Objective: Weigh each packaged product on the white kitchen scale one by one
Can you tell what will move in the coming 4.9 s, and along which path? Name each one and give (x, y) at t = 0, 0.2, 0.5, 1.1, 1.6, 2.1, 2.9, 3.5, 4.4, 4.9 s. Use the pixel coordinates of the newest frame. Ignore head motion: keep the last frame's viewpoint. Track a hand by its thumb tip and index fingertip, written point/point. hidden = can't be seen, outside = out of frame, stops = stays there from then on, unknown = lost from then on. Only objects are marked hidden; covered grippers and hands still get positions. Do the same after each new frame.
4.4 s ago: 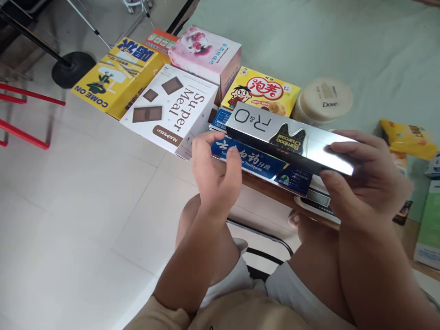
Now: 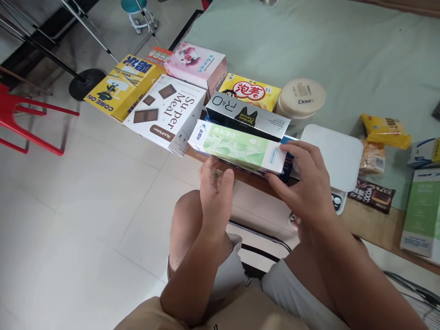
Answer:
silver and black R&O toothpaste box: (247, 116) (247, 116) (247, 116) (247, 116) (247, 116) (247, 116) (247, 116) (247, 116) (312, 125) (357, 131)
pink and white toothpaste box: outside outside outside outside outside outside (350, 153) (291, 111) (263, 97) (276, 95)
right hand: (270, 171)/(277, 148) (271, 177)/(285, 148) (275, 180)/(287, 151) (329, 184)/(331, 166) outside outside (336, 179)/(346, 156) (372, 124)/(356, 94) unknown

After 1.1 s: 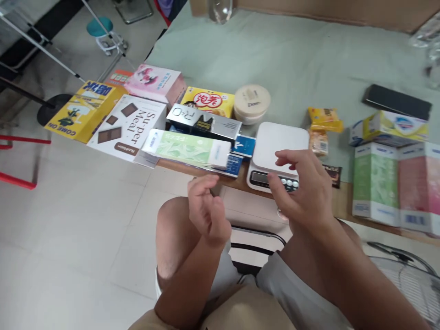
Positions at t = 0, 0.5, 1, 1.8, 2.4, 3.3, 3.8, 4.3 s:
silver and black R&O toothpaste box: (203, 123) (203, 123) (203, 123) (203, 123) (203, 123) (259, 124) (296, 125) (211, 78)
pink and white toothpaste box: (421, 182) (431, 176) (425, 121) (293, 144) (226, 118) (199, 110) (213, 106) (189, 109)
left hand: (214, 196)/(216, 185) outside/(421, 204) (422, 208)/(398, 159) (301, 170)/(285, 150) (220, 132)/(214, 127) (183, 127)/(186, 127) (207, 125)/(202, 127) (195, 114)/(190, 120)
right hand: (272, 173)/(270, 157) (407, 190)/(430, 176) (379, 171)/(399, 140) (287, 168)/(293, 147) (266, 122)/(258, 101) unknown

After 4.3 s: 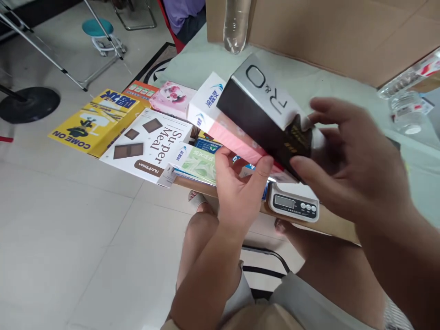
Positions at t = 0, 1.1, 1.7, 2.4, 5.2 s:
silver and black R&O toothpaste box: (272, 115) (239, 139) stops
pink and white toothpaste box: (234, 135) (236, 149) stops
pink and white toothpaste box: (404, 211) (404, 211) (404, 211) hidden outside
left hand: (272, 150)/(242, 148) (168, 159)/(167, 156) (163, 161)/(157, 191) (149, 170)/(141, 194) outside
right hand: (300, 159)/(301, 109) (279, 156)/(279, 134) (284, 172)/(281, 164) (254, 206)/(266, 203) outside

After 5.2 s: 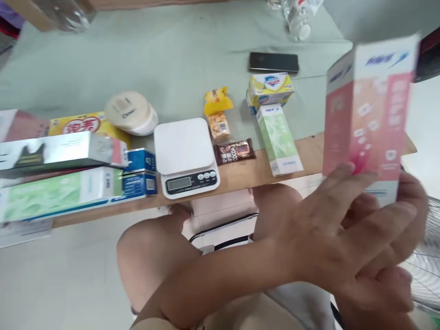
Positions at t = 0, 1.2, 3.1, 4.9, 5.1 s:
silver and black R&O toothpaste box: (52, 153) (52, 153) (52, 153) (72, 149) (80, 148)
pink and white toothpaste box: (371, 119) (188, 145) (82, 187) (106, 174) (111, 172)
left hand: (414, 271)/(399, 211) (173, 181)/(172, 158) outside outside outside
right hand: (369, 207)/(360, 165) (183, 192)/(188, 163) unknown

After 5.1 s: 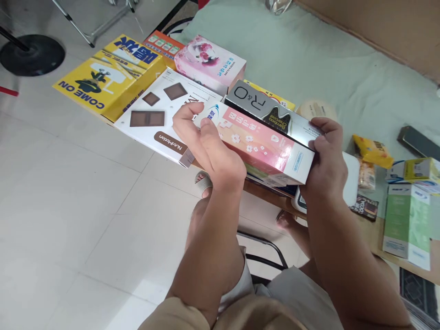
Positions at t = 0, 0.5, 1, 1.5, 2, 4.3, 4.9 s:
green and white toothpaste box: (408, 224) (408, 224) (408, 224) (416, 211) outside hidden (279, 96)
left hand: (200, 119)/(203, 116) (198, 118)/(196, 112) outside outside/(423, 234) outside (137, 120)/(144, 121) (167, 116)/(178, 117)
right hand: (308, 145)/(309, 124) (318, 149)/(320, 122) outside (415, 249)/(417, 228) (428, 259)/outside unknown

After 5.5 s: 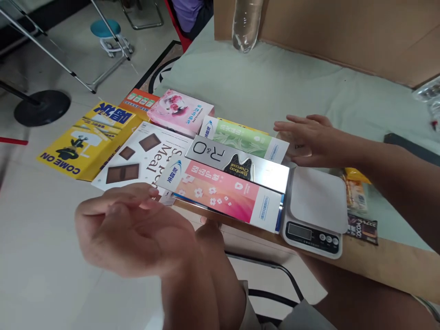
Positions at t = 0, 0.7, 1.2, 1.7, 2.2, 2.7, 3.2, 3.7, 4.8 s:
clear-wrapped orange snack: (356, 197) (356, 197) (356, 197) (356, 197) (366, 184) (383, 200) (371, 200) (421, 201) (360, 193)
left hand: (132, 213)/(134, 229) (150, 200)/(158, 207) unknown
right hand: (287, 157)/(273, 127) (263, 137)/(248, 130) (279, 135)/(262, 126) (430, 225)/(413, 216) (368, 198)/(352, 184) (386, 207)/(382, 197) (349, 211)/(365, 189) (394, 217)/(409, 192) (354, 204)/(357, 190)

